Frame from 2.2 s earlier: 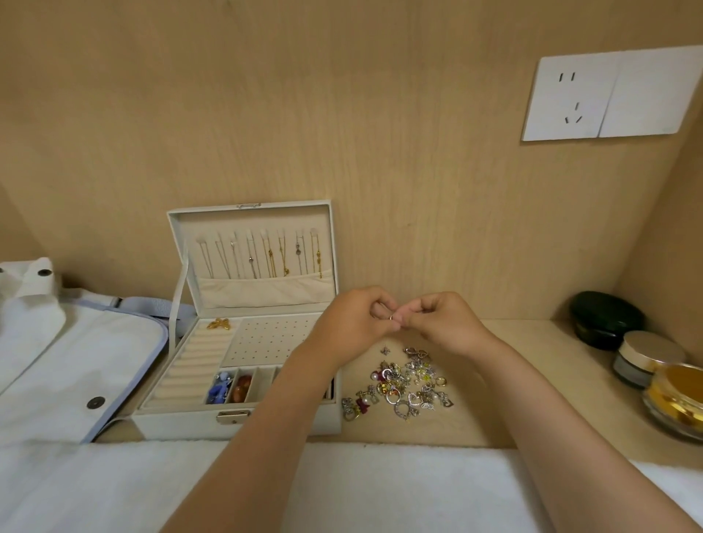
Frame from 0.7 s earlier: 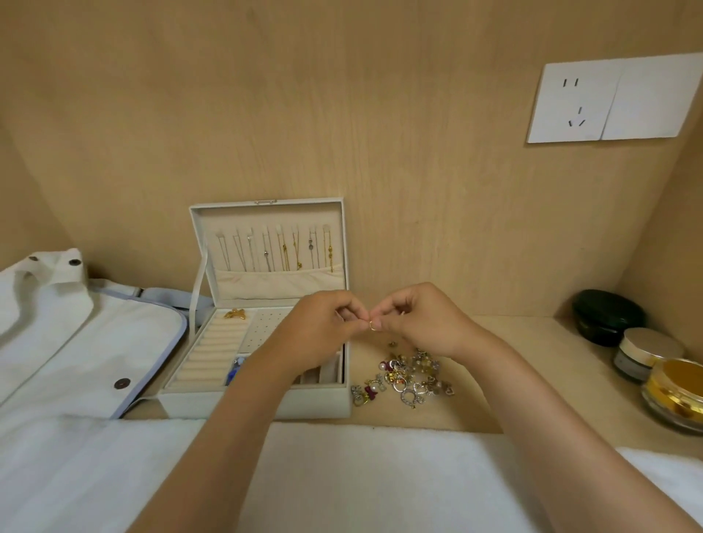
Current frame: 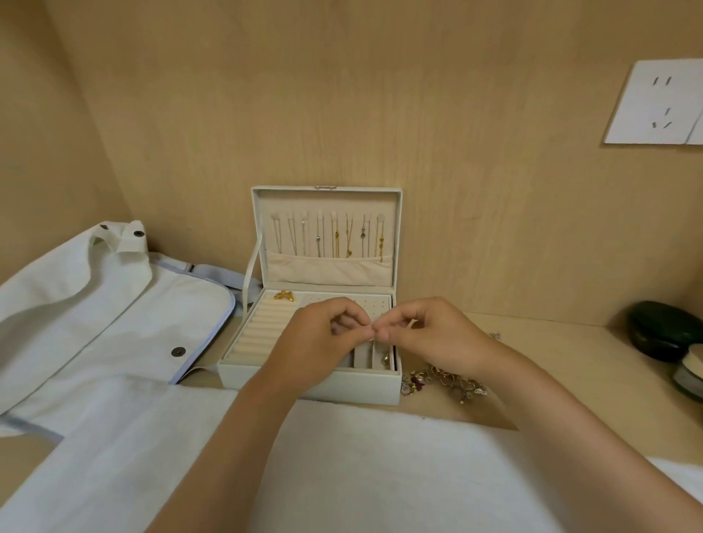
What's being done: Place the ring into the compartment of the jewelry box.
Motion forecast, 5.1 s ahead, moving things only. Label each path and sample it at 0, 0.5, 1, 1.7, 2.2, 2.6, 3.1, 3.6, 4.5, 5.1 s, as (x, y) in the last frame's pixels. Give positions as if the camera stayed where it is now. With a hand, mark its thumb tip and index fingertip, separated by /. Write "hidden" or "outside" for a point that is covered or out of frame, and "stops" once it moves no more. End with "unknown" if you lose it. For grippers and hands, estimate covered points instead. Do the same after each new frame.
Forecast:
gold earring: (373, 333) (381, 351) (376, 359) (380, 362) stops
gold ring with green stone: (408, 386) (408, 386) (408, 386) (409, 388) (401, 322) (393, 318) (410, 335) (398, 325) (272, 298) (261, 286)
silver ring: (458, 391) (458, 391) (458, 391) (458, 391) (458, 391) (458, 391) (461, 399) (428, 344) (294, 313) (295, 315)
left hand: (373, 333)/(372, 327) (372, 337)/(379, 332) (375, 349)/(382, 340) (390, 340)/(401, 331) (409, 339)/(407, 319) (388, 325)/(389, 327) (406, 328)/(408, 332) (390, 320)/(401, 314) (269, 295)/(272, 295) (256, 290)/(259, 281)
right hand: (378, 335)/(373, 334) (382, 346)/(378, 347) (386, 354)/(377, 366) (412, 397)/(405, 388) (406, 309)/(400, 316) (408, 320)/(405, 326) (458, 405)/(455, 389) (434, 351)/(434, 353) (299, 316)/(297, 315) (265, 288)/(266, 280)

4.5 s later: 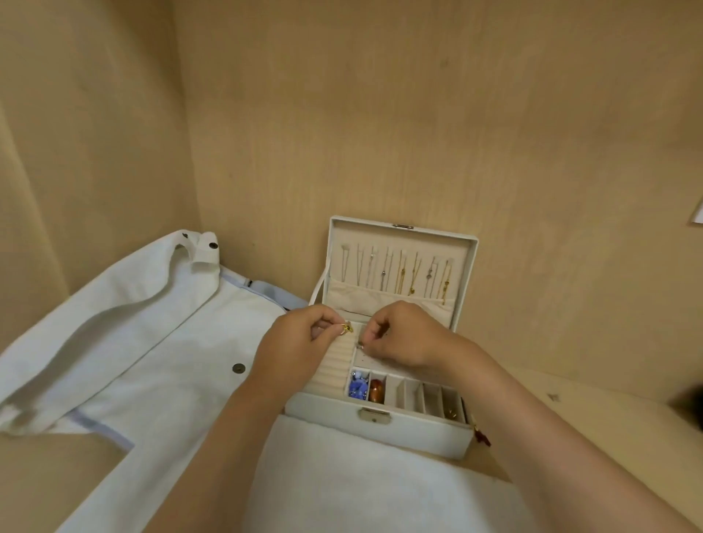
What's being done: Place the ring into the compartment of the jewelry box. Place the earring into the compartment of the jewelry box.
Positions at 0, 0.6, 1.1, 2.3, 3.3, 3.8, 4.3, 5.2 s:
gold ring with green stone: (344, 329) (332, 314) (336, 325) (340, 330) stops
silver ring: (360, 346) (362, 348) hidden (361, 343) (336, 314) (335, 328) (338, 334) (339, 337)
left hand: (341, 325)/(345, 326) (326, 318)/(331, 309) (332, 339)/(340, 312) (345, 341)/(340, 299) (332, 314)/(337, 297) (323, 331)/(338, 319) (331, 344)/(340, 325) (448, 346)/(456, 336)
right hand: (364, 350)/(363, 348) (335, 316)/(336, 309) (335, 331)/(332, 329) (359, 344)/(360, 337) (342, 314)/(339, 305) (334, 333)/(339, 330) (347, 332)/(337, 333) (486, 361)/(470, 353)

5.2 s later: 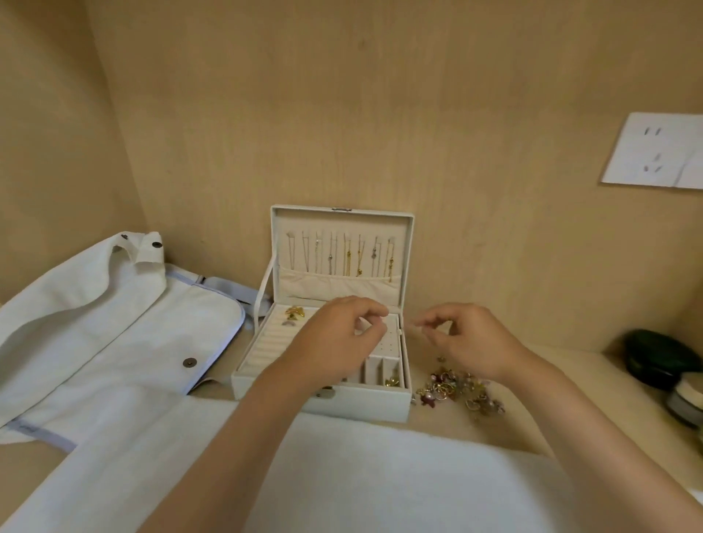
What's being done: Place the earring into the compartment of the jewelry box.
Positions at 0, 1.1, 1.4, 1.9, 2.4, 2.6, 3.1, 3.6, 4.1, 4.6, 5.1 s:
small silver ring with stone: hidden (451, 374) (453, 365) (441, 333) (330, 310) (297, 305) (281, 307) (269, 301) (277, 318) (283, 322) (284, 323)
gold ring with orange stone: hidden (451, 384) (457, 367) (450, 361) (363, 327) (327, 323) (312, 332) (312, 332) hidden hidden hidden
left hand: (383, 318)/(392, 308) (444, 368)/(455, 367) (461, 378)/(458, 367) (441, 334)/(442, 336) (329, 305)/(338, 300) (294, 304)/(302, 301) (279, 308)/(279, 306) (264, 291)/(269, 288) (276, 314)/(279, 312) (276, 326)/(282, 309) (278, 331)/(290, 311)
right hand: (426, 329)/(412, 324) (457, 381)/(450, 381) (457, 371)/(455, 371) (452, 367)/(450, 357) (361, 325)/(361, 322) (328, 316)/(324, 320) (311, 314)/(290, 303) (270, 303)/(271, 299) (281, 319)/(276, 316) (284, 322)/(283, 319) (304, 325)/(286, 327)

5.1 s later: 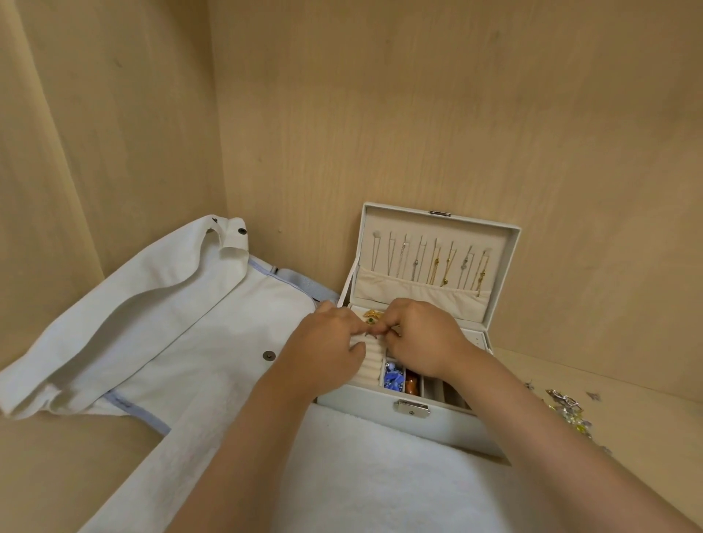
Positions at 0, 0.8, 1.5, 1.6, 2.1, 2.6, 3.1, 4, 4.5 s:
gold ring with orange stone: hidden hidden hidden hidden (399, 341) (376, 320) (365, 337) (367, 343) (368, 346)
left hand: (363, 335)/(373, 315) (354, 329)/(364, 312) (353, 330)/(366, 313) (355, 332)/(367, 315) (360, 330)/(368, 313) (375, 322)/(382, 310) (367, 341)/(371, 331) (377, 334)/(380, 325) (528, 358)/(538, 356)
right hand: (388, 332)/(367, 332) (371, 324)/(369, 326) (364, 324)/(363, 328) (369, 325)/(364, 331) (408, 340)/(399, 336) (378, 316)/(374, 319) (362, 343)/(366, 342) (407, 342)/(391, 335) (554, 390)/(552, 395)

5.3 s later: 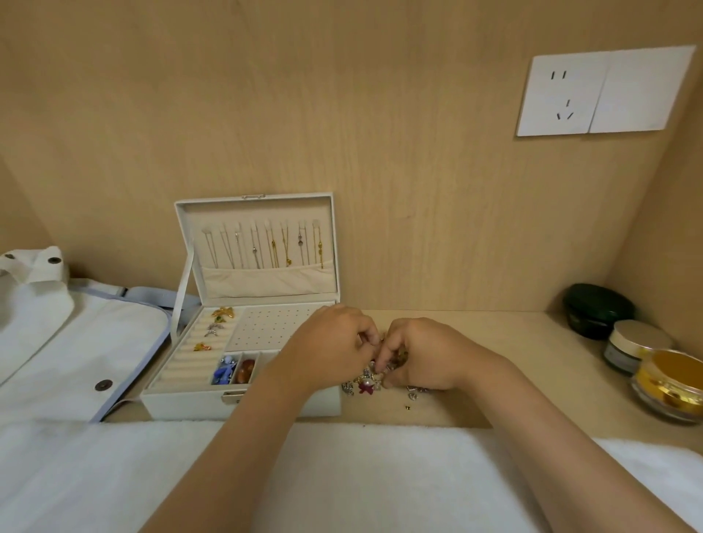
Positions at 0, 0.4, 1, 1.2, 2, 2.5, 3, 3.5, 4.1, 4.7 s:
thin jeweled ring: (377, 368) (375, 340) (374, 341) (374, 341) hidden hidden hidden hidden hidden hidden
silver heart-shaped earring: hidden hidden (414, 385) (410, 384) (383, 337) (374, 335) (367, 322) (352, 308) (304, 315) (291, 363)
left hand: (367, 340)/(379, 345) (381, 345)/(381, 333) (376, 341)/(377, 339) (375, 342)/(377, 341) (369, 330)/(383, 335) (373, 326)/(374, 336) (366, 314)/(364, 328) (349, 302)/(350, 315) (303, 306)/(307, 314) (260, 341)/(269, 333)
right hand: (384, 383)/(375, 372) (381, 343)/(378, 346) (413, 387)/(403, 376) (411, 394)/(403, 380) (386, 338)/(381, 327) (378, 337)/(376, 327) (375, 359)/(376, 353) (376, 334)/(373, 342) (309, 327)/(304, 321) (295, 361)/(290, 362)

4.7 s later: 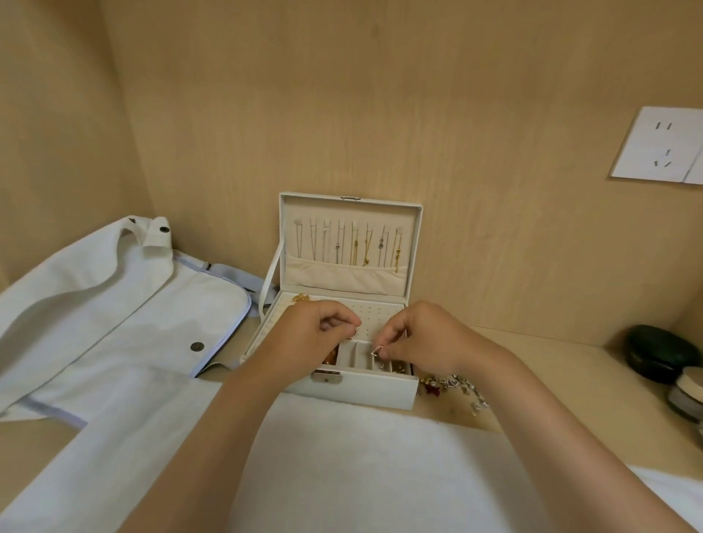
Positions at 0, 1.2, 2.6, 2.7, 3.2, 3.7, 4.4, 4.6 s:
thin jeweled ring: hidden (273, 313) (285, 334) (285, 335) (289, 334) stops
silver heart-shaped earring: (377, 353) hidden hidden hidden (384, 365) hidden hidden hidden
small dangling earring: hidden hidden hidden hidden hidden (450, 347) (455, 332) (453, 326)
left hand: (351, 329)/(361, 322) (276, 305)/(273, 303) (281, 336)/(288, 329) (282, 335)/(288, 327) (380, 314)/(387, 304) (446, 343)/(450, 346) (457, 338)/(457, 324) (453, 328)/(454, 320)
right hand: (378, 352)/(374, 352) (275, 311)/(275, 305) (292, 337)/(286, 339) (296, 334)/(285, 334) (418, 312)/(406, 311) (453, 354)/(444, 354) (457, 326)/(454, 333) (452, 321)/(449, 329)

